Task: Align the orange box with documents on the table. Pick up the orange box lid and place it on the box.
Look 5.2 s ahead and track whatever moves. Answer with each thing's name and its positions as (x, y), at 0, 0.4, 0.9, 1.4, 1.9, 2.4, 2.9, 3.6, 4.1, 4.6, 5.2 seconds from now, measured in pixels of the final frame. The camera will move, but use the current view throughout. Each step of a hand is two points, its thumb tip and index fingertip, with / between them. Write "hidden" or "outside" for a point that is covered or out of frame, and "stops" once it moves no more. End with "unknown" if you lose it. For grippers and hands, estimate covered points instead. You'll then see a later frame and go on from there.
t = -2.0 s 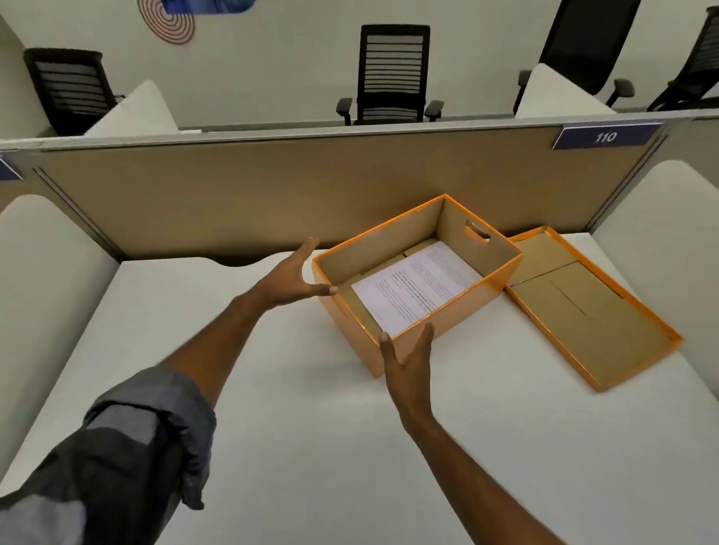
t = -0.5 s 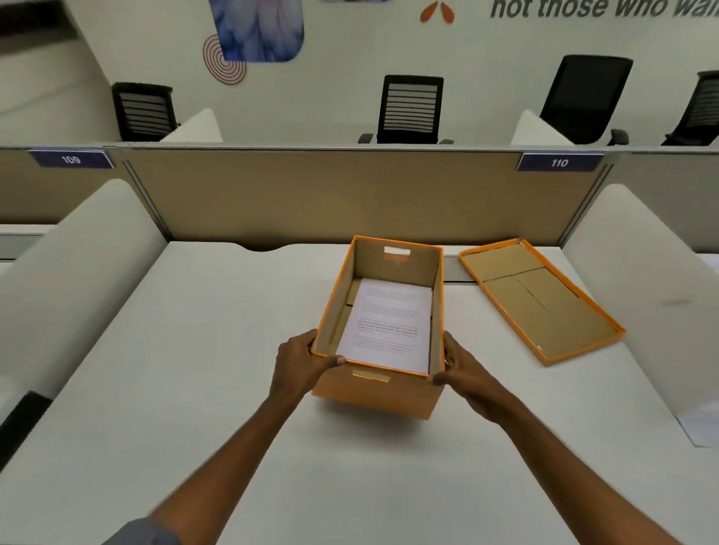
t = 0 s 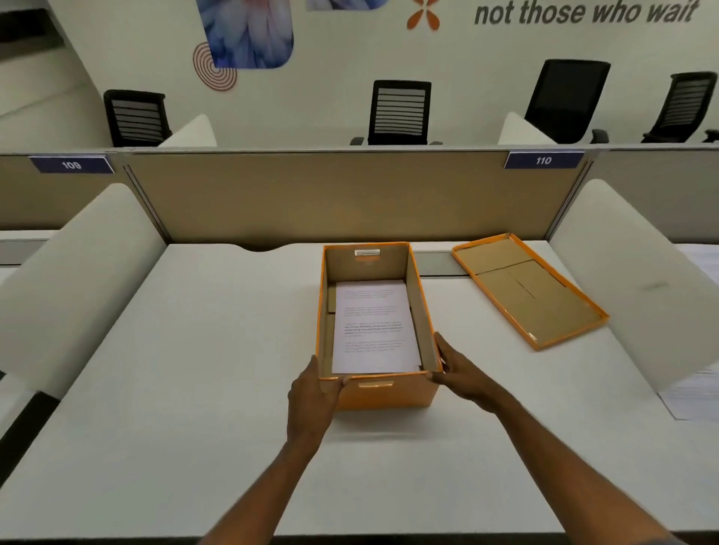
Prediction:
orange box lid: (528, 289) (528, 289) (528, 289) (528, 289) (524, 288) (510, 294) (513, 296) (528, 294) (482, 281) (474, 233) (385, 270)
left hand: (349, 375)/(323, 362) (388, 377)/(358, 335) (519, 366)/(498, 325) (578, 341)/(549, 321) (547, 354)/(529, 343) (519, 343)/(492, 318) (514, 348)/(484, 320) (508, 365)/(496, 326) (489, 356)/(531, 326) (480, 289)/(463, 268) (337, 303)/(325, 298)
right hand: (420, 374)/(427, 329) (457, 375)/(479, 346) (568, 364)/(592, 341) (588, 343)/(595, 320) (583, 339)/(596, 315) (560, 343)/(569, 323) (574, 344)/(571, 322) (616, 360)/(617, 337) (582, 350)/(575, 333) (460, 336)/(452, 325) (441, 319)/(444, 302)

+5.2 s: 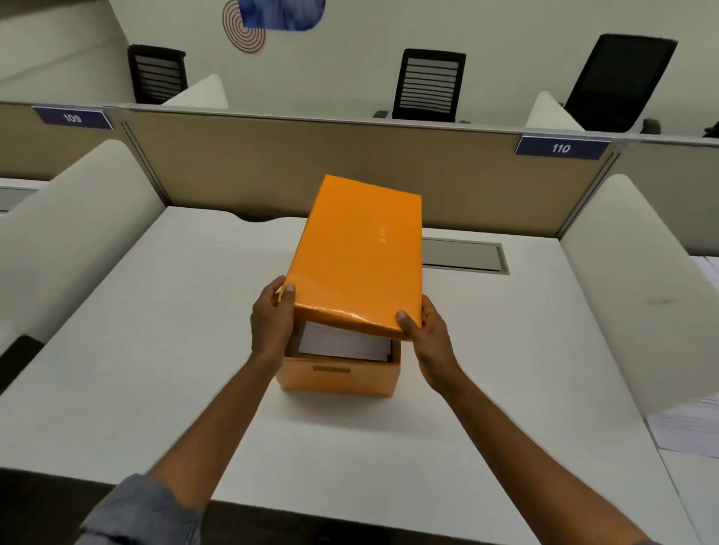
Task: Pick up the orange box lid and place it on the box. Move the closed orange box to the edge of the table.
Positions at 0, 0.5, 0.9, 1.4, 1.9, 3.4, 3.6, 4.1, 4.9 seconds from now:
orange cardboard box with documents: (340, 354) (340, 354) (340, 354) (340, 354) (340, 354) (340, 354) (340, 354) (340, 354) (303, 395)
orange box lid: (359, 254) (337, 279) (329, 279) (326, 283) (321, 290) (341, 314) (337, 293) (334, 295) (321, 301)
left hand: (290, 284)/(283, 276) (275, 326)/(271, 314) (275, 335)/(270, 318) (274, 343)/(268, 325) (266, 356)/(260, 333) (338, 232)/(334, 221) (332, 278)/(332, 261) (332, 323)/(326, 294) (272, 360)/(269, 338)
right hand: (399, 312)/(409, 294) (378, 331)/(399, 310) (379, 337)/(402, 320) (378, 353)/(398, 339) (385, 357)/(393, 348) (360, 235)/(370, 229) (343, 284)/(357, 269) (340, 327)/(356, 300) (366, 376)/(373, 358)

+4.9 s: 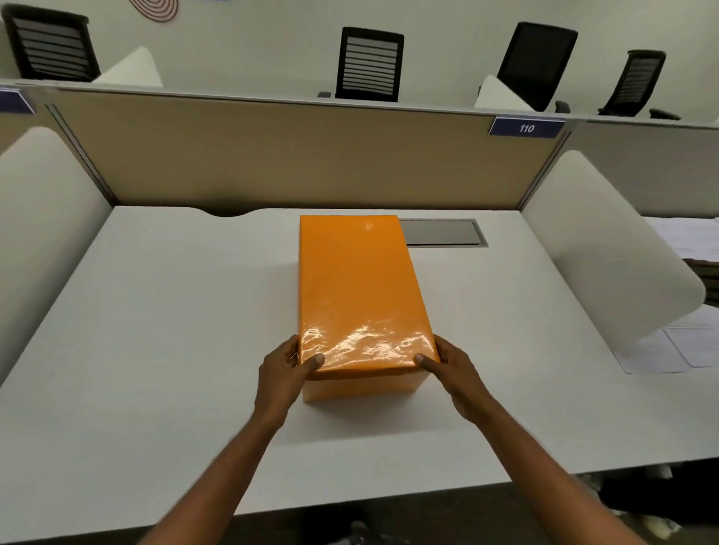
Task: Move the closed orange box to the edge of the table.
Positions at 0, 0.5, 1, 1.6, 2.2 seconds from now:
orange cardboard box with documents: (362, 385) (366, 395) (275, 352) (90, 284) (91, 278)
orange box lid: (359, 290) (357, 298) (268, 252) (93, 193) (86, 199)
left hand: (323, 356)/(312, 335) (316, 363)/(304, 347) (205, 320)/(194, 296) (23, 248)/(25, 234) (73, 258)/(74, 243)
right hand: (416, 356)/(415, 338) (413, 359)/(415, 342) (323, 315)/(329, 295) (138, 254)/(167, 243) (101, 247)/(124, 226)

